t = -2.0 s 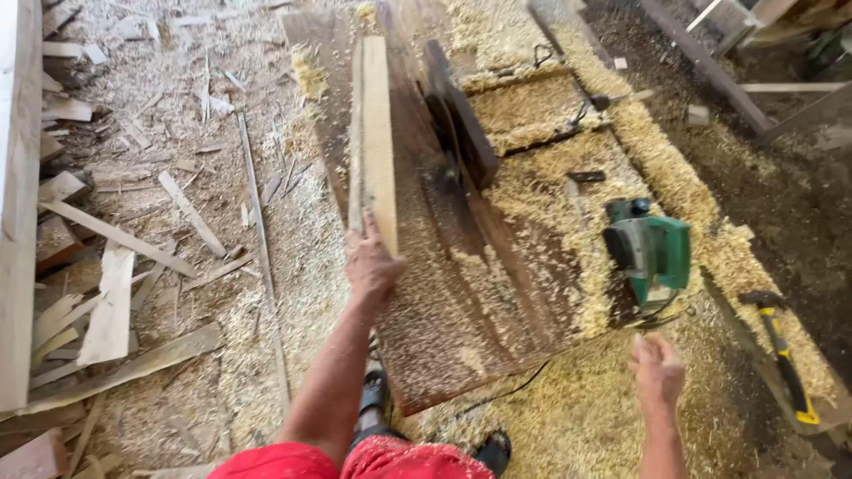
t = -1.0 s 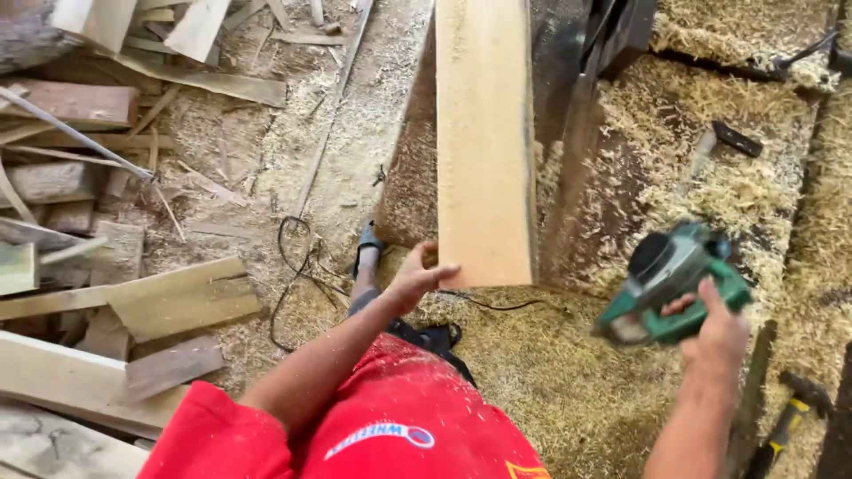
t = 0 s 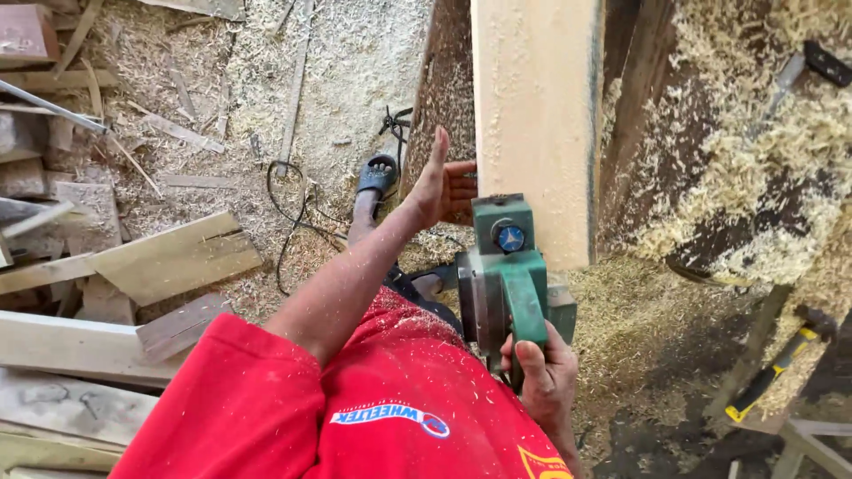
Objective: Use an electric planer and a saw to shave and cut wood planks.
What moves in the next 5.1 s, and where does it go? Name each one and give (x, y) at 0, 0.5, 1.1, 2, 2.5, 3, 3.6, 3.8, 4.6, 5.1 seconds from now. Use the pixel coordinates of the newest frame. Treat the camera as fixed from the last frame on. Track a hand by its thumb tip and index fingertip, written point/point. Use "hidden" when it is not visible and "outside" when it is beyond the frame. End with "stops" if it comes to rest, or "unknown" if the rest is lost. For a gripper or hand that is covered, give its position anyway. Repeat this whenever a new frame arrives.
pale wood plank with bark side: (535, 100) (534, 67) (527, 144) (522, 150) (527, 141) (515, 82) (510, 121) (514, 124) (504, 135) (491, 83)
green electric planer: (514, 286) (485, 127) outside (541, 353) (540, 284) (524, 167) outside outside (557, 338) (557, 191)
left hand: (435, 133)/(486, 166) (439, 192)/(491, 226) (449, 226)/(490, 257) (470, 181)/(483, 195) (474, 188)/(488, 201) (468, 202)/(484, 213) (480, 228)/(477, 211) (476, 218)/(471, 195) (502, 95)/(449, 61) (463, 87)/(451, 70)
right hand: (529, 342)/(515, 333) (514, 174)/(505, 176) outside (559, 401)/(544, 381) (565, 339)/(551, 322) (554, 191)/(538, 200) outside outside (565, 385)/(552, 379) (567, 224)/(552, 236)

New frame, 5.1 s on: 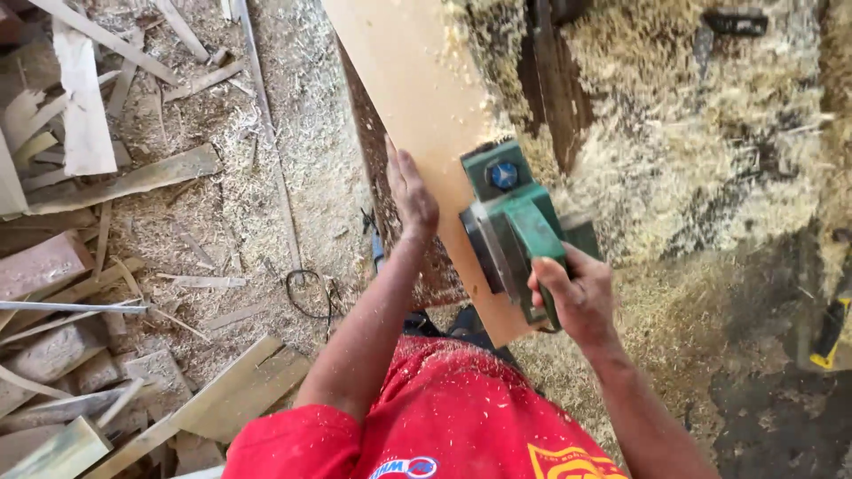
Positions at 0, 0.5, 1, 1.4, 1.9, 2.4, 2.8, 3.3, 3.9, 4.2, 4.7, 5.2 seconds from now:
pale wood plank with bark side: (426, 133) (468, 167) (470, 113) (434, 123) (433, 137) (437, 153) (474, 169) (470, 130) (473, 146) (454, 135) (450, 140) (456, 142)
green electric planer: (516, 233) outside (580, 206) (592, 344) (579, 304) (505, 152) outside (556, 228) (564, 296) (512, 242) (407, 97) outside
left hand: (400, 152)/(385, 137) (412, 152)/(399, 131) (450, 114)/(412, 82) (513, 226)/(495, 180) (439, 198)/(410, 177) (453, 222)/(431, 198) (473, 216)/(431, 189) (456, 202)/(453, 184) (432, 189)/(435, 171) (431, 206)/(432, 189) (435, 227)/(433, 208) (438, 224)/(439, 206)
right hand: (541, 258)/(535, 268) outside (616, 198)/(604, 221) (618, 385)/(604, 390) (596, 333)/(585, 339) (506, 150)/(505, 171) outside (596, 239)/(588, 255) (599, 329)/(587, 315) (550, 266)/(543, 258) (431, 68)/(437, 89) outside

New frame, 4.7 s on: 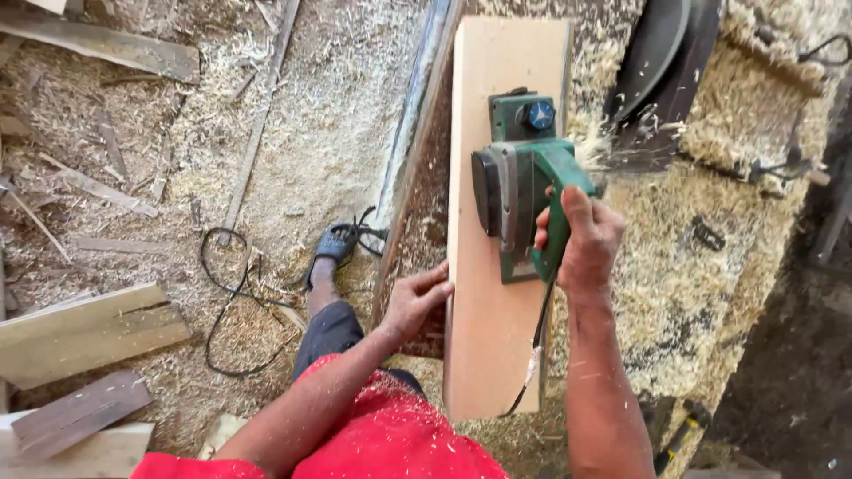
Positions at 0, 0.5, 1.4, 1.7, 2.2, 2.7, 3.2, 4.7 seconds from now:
pale wood plank with bark side: (503, 220) (504, 222) (507, 218) (510, 215) (515, 217) (501, 234) (476, 217) (545, 288)
green electric planer: (528, 186) (549, 81) (491, 380) (487, 346) (500, 234) (519, 76) (618, 398) (718, 410)
left hand: (449, 285)/(449, 263) (451, 282)/(451, 262) (452, 247)/(454, 233) (448, 276)/(456, 260) (450, 299)/(459, 283) (452, 311)/(456, 293) (438, 306)/(428, 266) (551, 327)/(520, 261)
right hand: (577, 188)/(553, 196) (633, 4)/(589, 40) (519, 429)/(505, 409) (515, 389)/(503, 371) (535, 260)/(518, 256) (581, 73)/(554, 95) (683, 414)/(661, 413) (628, 311)/(632, 305)

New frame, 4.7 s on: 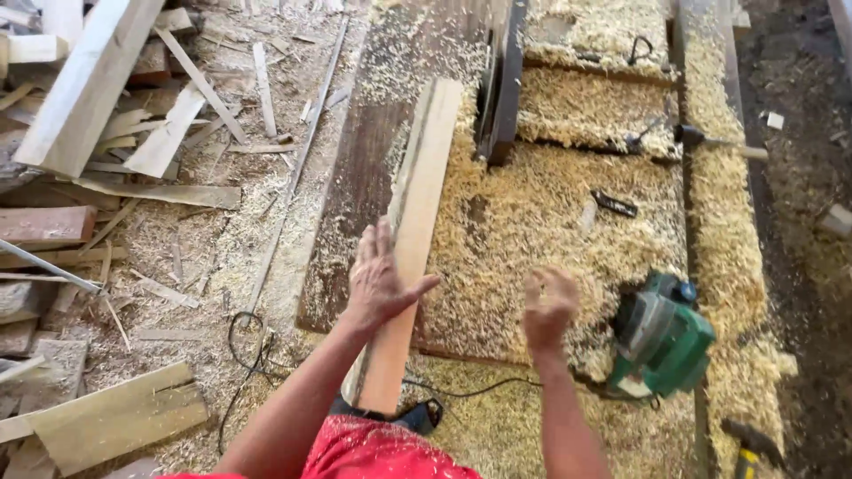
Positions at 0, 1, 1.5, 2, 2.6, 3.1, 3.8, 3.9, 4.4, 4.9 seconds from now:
pale wood plank with bark side: (410, 239) (418, 229) (408, 303) (442, 280) (437, 278) (433, 270) (442, 260) (443, 257) (468, 228) (463, 219)
left hand: (438, 280)/(378, 219) (437, 267)/(389, 201) (433, 352)/(377, 277) (476, 305)/(414, 240) (445, 208)/(431, 190) (448, 197)/(432, 184) (449, 183)/(435, 171) (449, 177)/(433, 167) (467, 223)/(437, 193) (464, 222)/(437, 187)
right hand: (532, 276)/(536, 272) (527, 433)/(540, 427) (401, 411)/(370, 403) (441, 396)/(416, 395) (437, 407)/(408, 397) (439, 403)/(408, 401) (489, 406)/(476, 421) (495, 408)/(469, 420) (475, 354)/(493, 342) (483, 338)/(489, 331)

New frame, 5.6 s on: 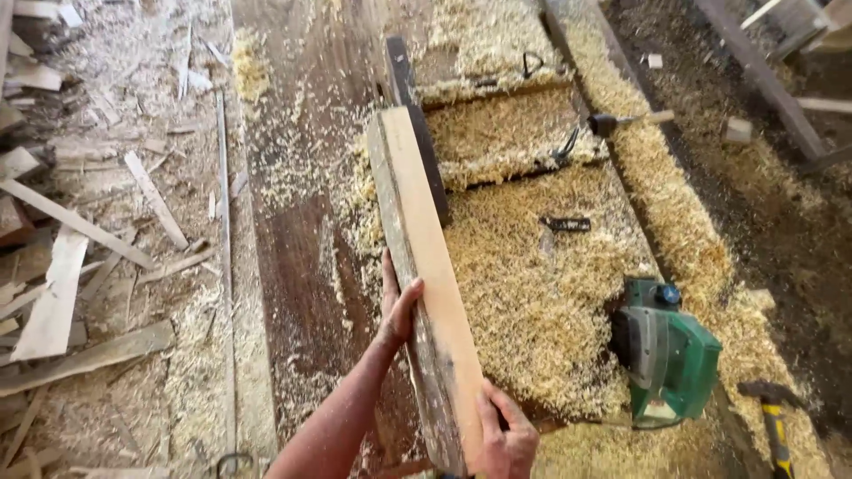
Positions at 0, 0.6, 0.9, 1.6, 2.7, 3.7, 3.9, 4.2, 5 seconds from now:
pale wood plank with bark side: (426, 286) (417, 275) (416, 273) (419, 257) (409, 211) (416, 207) (415, 203) (415, 198) (425, 208)
left hand: (421, 286)/(382, 247) (411, 284)/(378, 250) (408, 277)/(380, 245) (401, 249)/(378, 222) (417, 323)/(404, 291) (417, 295)/(402, 269) (417, 289)/(402, 264) (416, 274)/(401, 250) (416, 230)/(392, 211)
right hand: (484, 399)/(488, 386) (475, 400)/(479, 388) (474, 389)/(478, 377) (468, 343)/(471, 336) (429, 302)/(451, 270) (423, 278)/(445, 245) (421, 271)/(442, 239) (420, 257)/(441, 226) (422, 209)/(438, 179)

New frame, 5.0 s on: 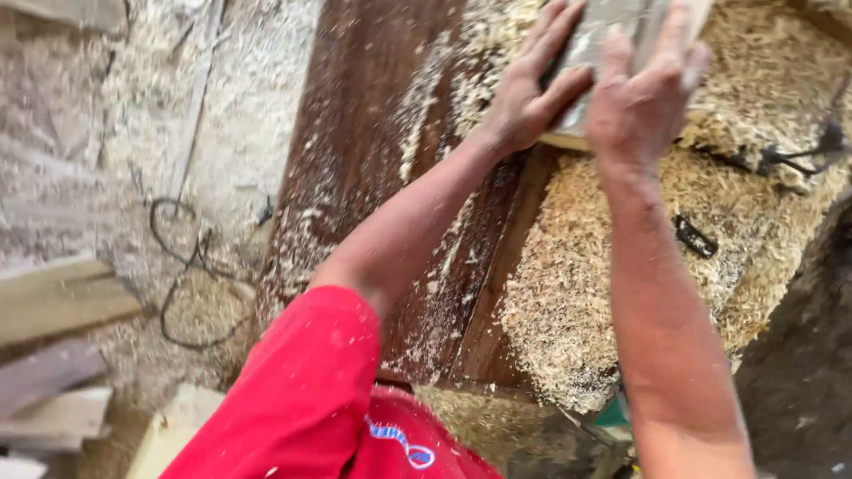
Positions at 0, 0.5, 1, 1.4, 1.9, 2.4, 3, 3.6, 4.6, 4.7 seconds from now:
pale wood plank with bark side: (626, 40) (603, 25) (603, 5) outside outside outside (413, 213) (362, 226) (444, 344) (472, 352)
left hand: (585, 68)/outside (600, 22)/outside outside outside (380, 73)/(346, 63) (381, 72)/(345, 56) (273, 56)/(275, 28) (192, 295)/(231, 288) (381, 415)/(386, 388) (417, 444)/(401, 409)
right hand: (619, 36)/(689, 1) outside outside outside outside unknown

